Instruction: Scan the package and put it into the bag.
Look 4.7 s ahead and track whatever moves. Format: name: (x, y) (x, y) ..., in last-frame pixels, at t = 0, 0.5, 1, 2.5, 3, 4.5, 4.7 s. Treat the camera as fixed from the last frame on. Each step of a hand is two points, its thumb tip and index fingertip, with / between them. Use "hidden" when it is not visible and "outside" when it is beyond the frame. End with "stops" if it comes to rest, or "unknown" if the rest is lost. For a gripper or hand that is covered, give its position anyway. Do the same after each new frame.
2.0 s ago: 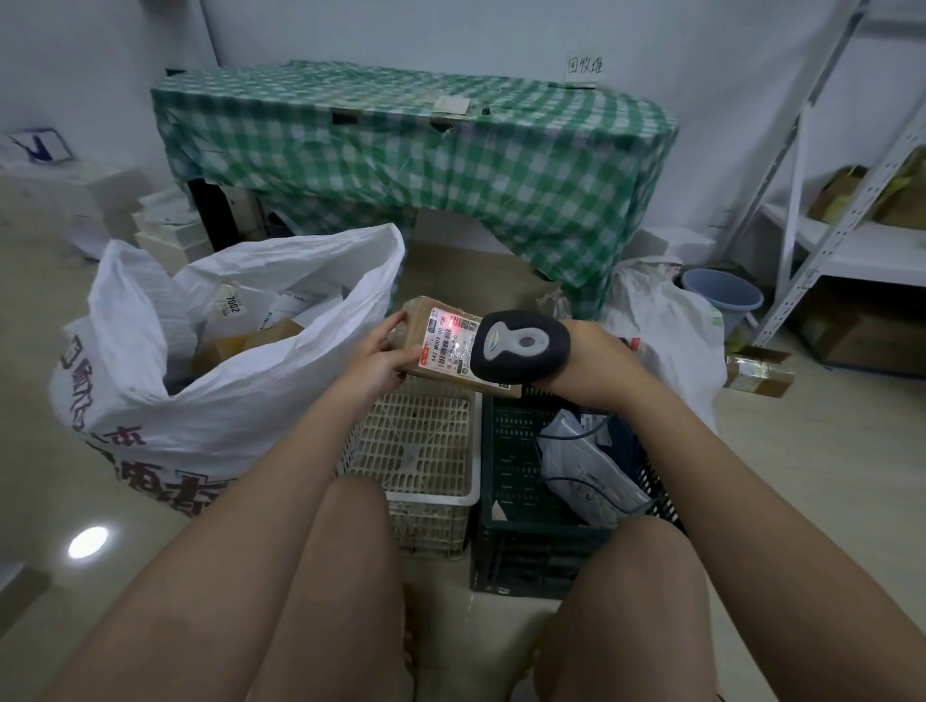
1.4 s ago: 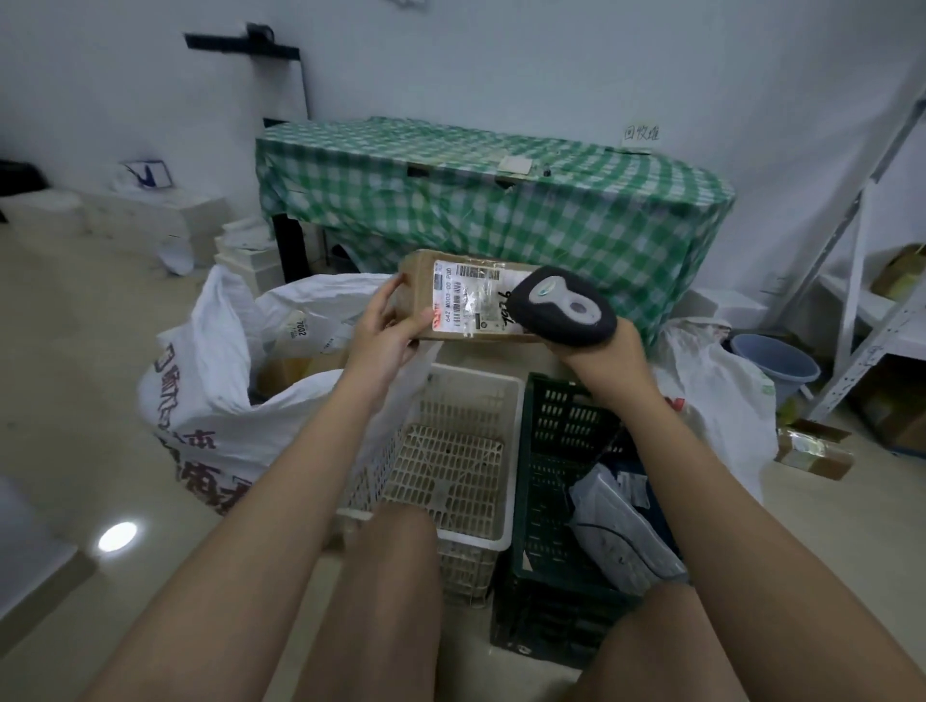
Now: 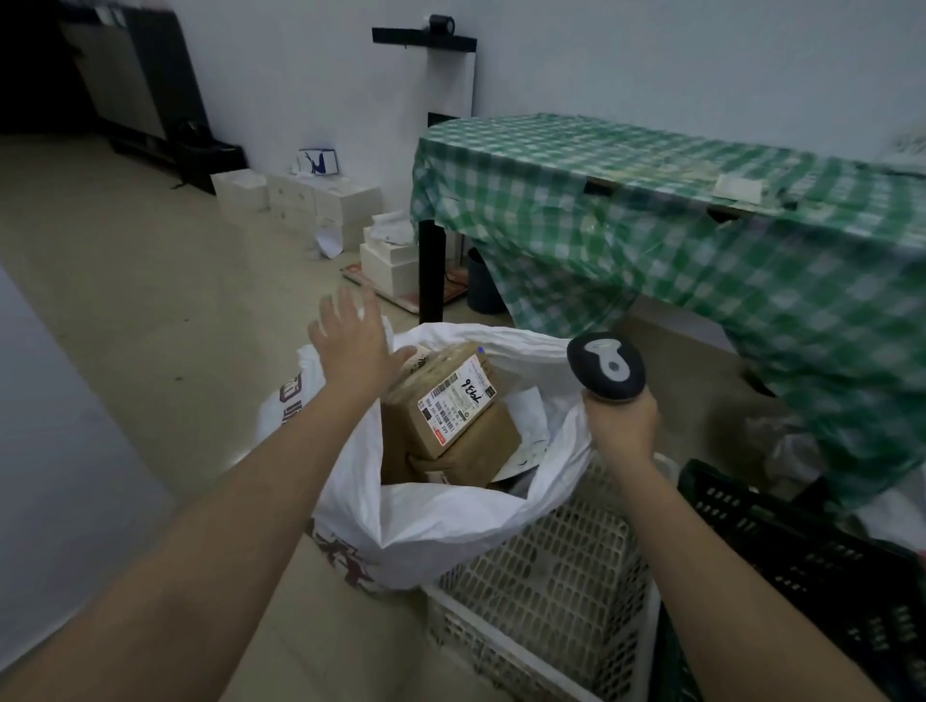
black and gray barcode scanner: (606, 368) (613, 220) (619, 301) outside outside outside outside
large white printed sack: (434, 470) (419, 390) (427, 433) hidden hidden (450, 560) (450, 560)
white padded mailer: hidden hidden hidden outside outside (838, 549) (833, 519)
left hand: (407, 349)/(365, 300) (263, 199)/(265, 202) (336, 301)/(316, 281) (793, 651)/(794, 636) (800, 657)/(792, 661) (748, 507)/(732, 481) (753, 452)/(754, 437)
right hand: (593, 394)/(601, 383) (596, 258)/(602, 241) (616, 338)/(618, 325) (896, 687)/outside (888, 683)/(903, 690) outside outside

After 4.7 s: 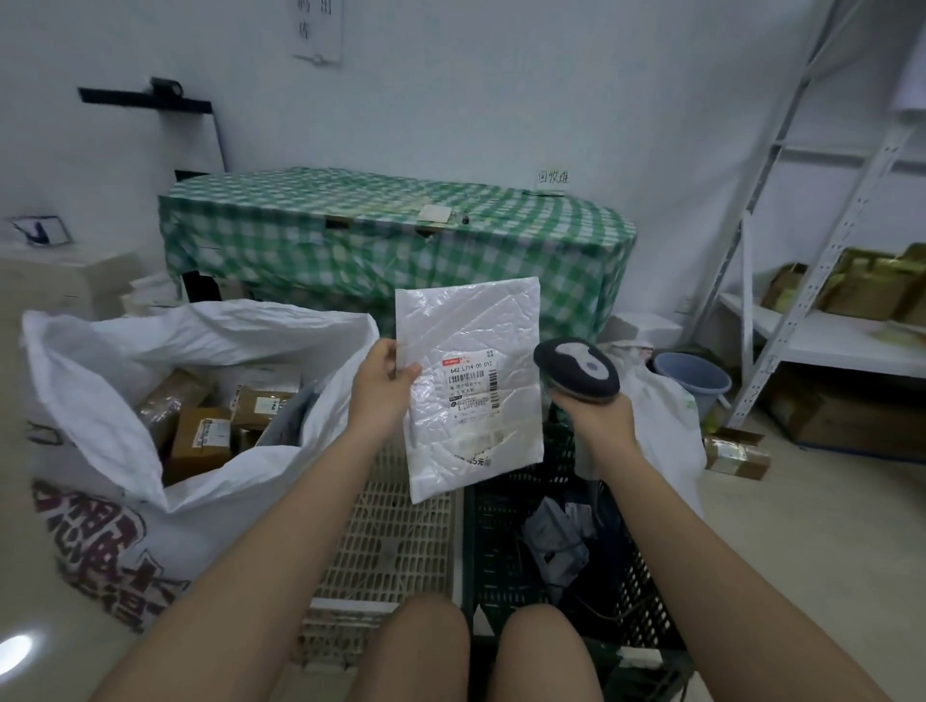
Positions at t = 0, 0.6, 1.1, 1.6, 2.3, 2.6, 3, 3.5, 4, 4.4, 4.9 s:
black and gray barcode scanner: (577, 372) (522, 394) (514, 381) (412, 332) (527, 385) (597, 441) (603, 486) (585, 499) (593, 500) (596, 507) (587, 510)
white padded mailer: (470, 386) (447, 357) (423, 332) (207, 296) (240, 422) stops
lavender plastic mailer: (554, 540) (554, 540) (554, 540) (554, 540) (554, 540) (554, 540) (555, 557) (549, 586) (555, 613) (536, 652) (513, 663)
left hand: (417, 361)/(413, 351) (404, 344)/(396, 331) (375, 323)/(364, 314) (125, 279)/(117, 268) (379, 352)/(387, 339) (511, 419)/(513, 412) (549, 491)/(543, 485) (559, 514)/(557, 506) (564, 544)/(559, 518) (556, 572)/(552, 553) (541, 596)/(531, 577)
right hand: (548, 386)/(564, 382) (509, 423)/(516, 406) (493, 411)/(502, 394) (393, 358)/(409, 348) (504, 406)/(522, 394) (581, 459)/(587, 459) (588, 496)/(595, 500) (578, 515)/(580, 516) (583, 513)/(586, 514) (585, 520)/(589, 520) (575, 524)/(580, 524)

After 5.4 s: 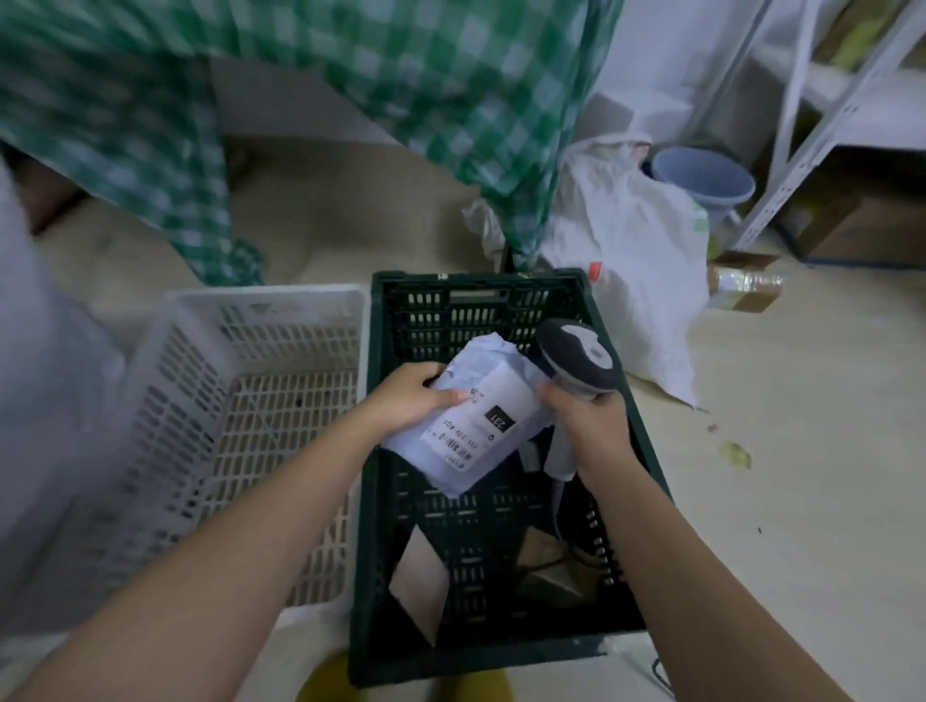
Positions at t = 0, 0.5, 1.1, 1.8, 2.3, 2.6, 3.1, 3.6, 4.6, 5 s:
black and gray barcode scanner: (579, 358) (426, 380) (433, 303) (194, 554) (188, 590) (4, 519) hidden outside (562, 410) (562, 435)
lavender plastic mailer: (472, 412) (336, 457) (288, 364) (265, 362) (270, 359) (184, 274) outside outside stops
left hand: (469, 394)/(464, 386) (310, 461)/(305, 398) outside (61, 376)/(59, 338) (42, 375)/(47, 338) outside unknown
right hand: (539, 385)/(551, 371) (350, 450)/(382, 394) (320, 358)/(389, 330) outside/(203, 490) outside/(196, 530) outside/(12, 466) unknown

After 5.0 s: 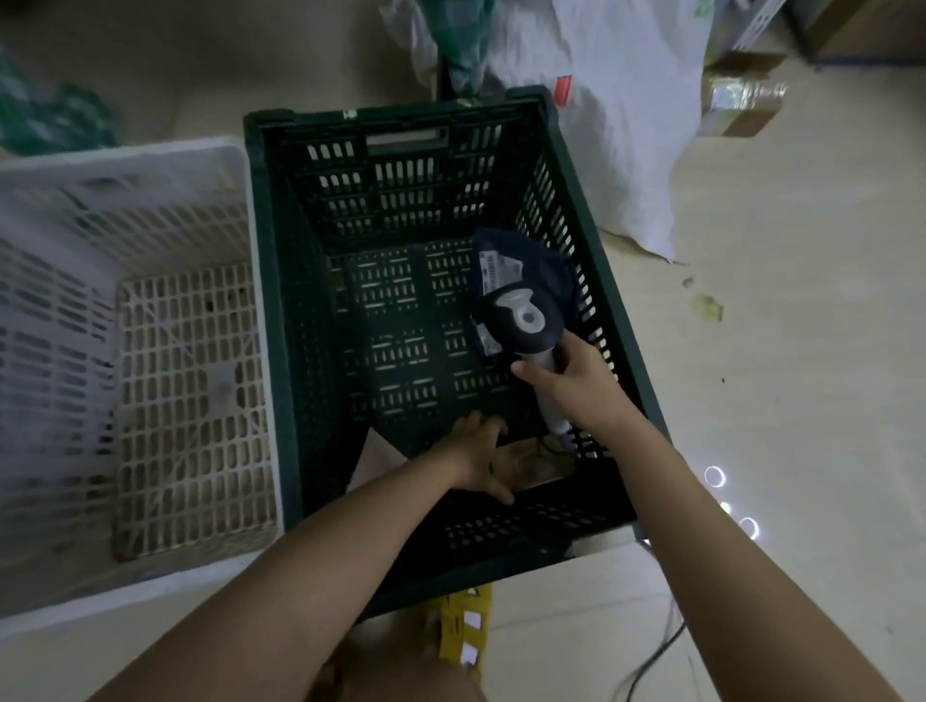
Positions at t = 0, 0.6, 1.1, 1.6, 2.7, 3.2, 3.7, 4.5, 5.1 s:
black and gray barcode scanner: (524, 324) (536, 305) (473, 125) hidden hidden hidden hidden hidden (212, 157)
small cardboard box marked 2490: (531, 463) (486, 427) (249, 358) outside outside outside hidden outside outside
left hand: (511, 501)/(503, 429) (482, 435)/(469, 383) (173, 417)/(133, 310) unknown
right hand: (515, 362)/(521, 336) (519, 345)/(529, 323) (426, 227)/(468, 143) unknown

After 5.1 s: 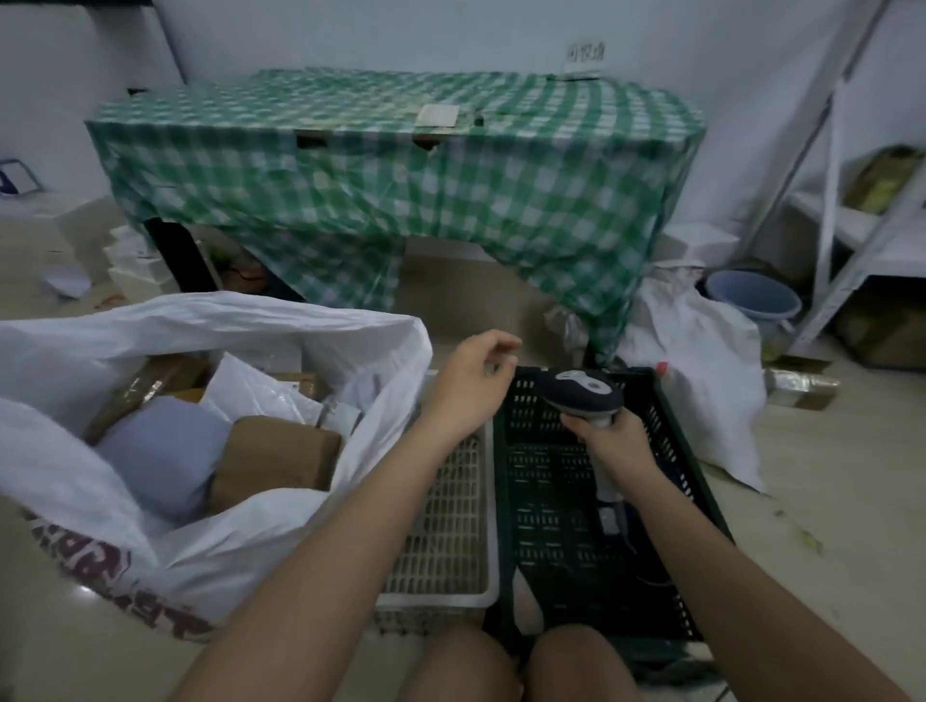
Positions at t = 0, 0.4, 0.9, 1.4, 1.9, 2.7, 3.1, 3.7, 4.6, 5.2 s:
black and gray barcode scanner: (582, 394) (640, 436) (634, 499) (605, 516) (662, 483) (652, 401) (642, 389) (584, 387) (524, 439) (528, 432)
small peach envelope: (527, 602) (527, 602) (527, 602) (538, 623) (598, 484) (541, 407) (510, 410) (488, 426) (437, 396) (446, 390)
left hand: (511, 356)/(521, 344) (576, 407)/(580, 404) (580, 497)/(575, 493) (539, 600)/(523, 560) (587, 488)/(591, 483) (496, 420)/(509, 386) (454, 417)/(454, 413) (428, 427)/(432, 414) (399, 420)/(391, 412) (410, 417)/(401, 408)
right hand: (562, 414)/(584, 398) (626, 449)/(642, 443) (624, 508)/(635, 509) (597, 529)/(603, 527) (638, 481)/(653, 490) (594, 433)/(624, 421) (580, 435)/(610, 409) (541, 431)/(573, 391) (503, 479)/(513, 441) (506, 467)/(518, 445)

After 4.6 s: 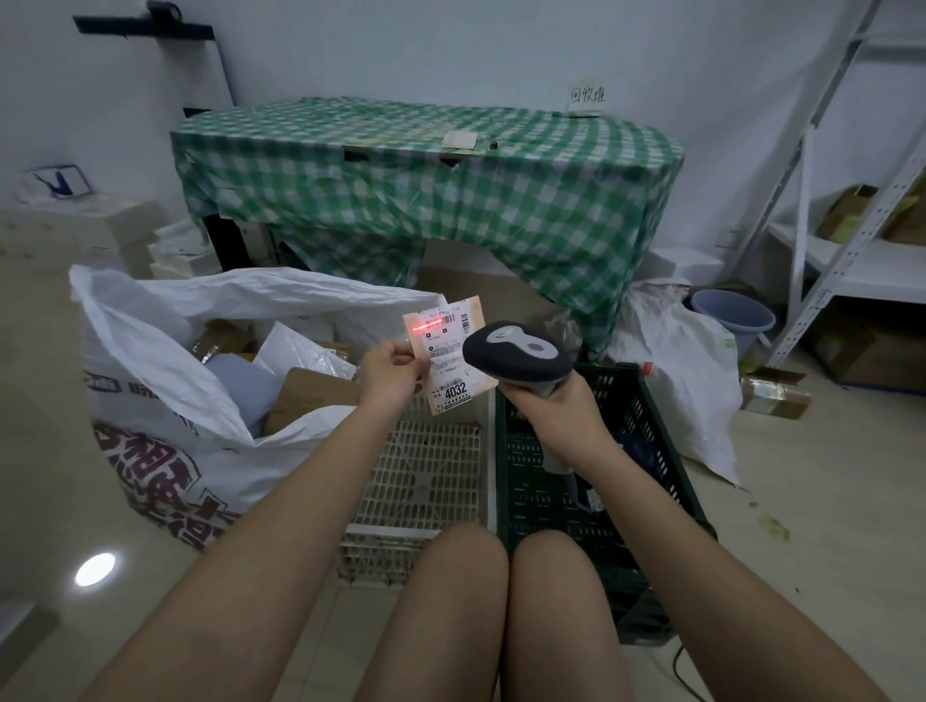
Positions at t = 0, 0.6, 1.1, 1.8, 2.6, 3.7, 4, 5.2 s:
black and gray barcode scanner: (519, 356) (522, 351) (481, 318) (531, 348) (631, 431) (631, 397) (638, 331) (634, 316)
small peach envelope: (451, 355) (458, 352) (323, 291) (321, 351) stops
navy blue plastic-wrapped package: (622, 466) (622, 466) (622, 466) (622, 466) (622, 466) (587, 390) (580, 360) (498, 352)
left hand: (426, 356)/(419, 352) (435, 354)/(427, 349) (292, 300)/(285, 297) (393, 320)/(407, 314) (581, 443)/(576, 441) (578, 385)/(570, 389) (574, 348)/(570, 348) (448, 302)/(442, 301)
right hand: (504, 381)/(511, 360) (506, 374)/(515, 362) (460, 341)/(474, 324) (510, 364)/(520, 353) (618, 438)/(622, 437) (613, 403)/(629, 394) (611, 349)/(633, 333) (597, 332)/(614, 325)

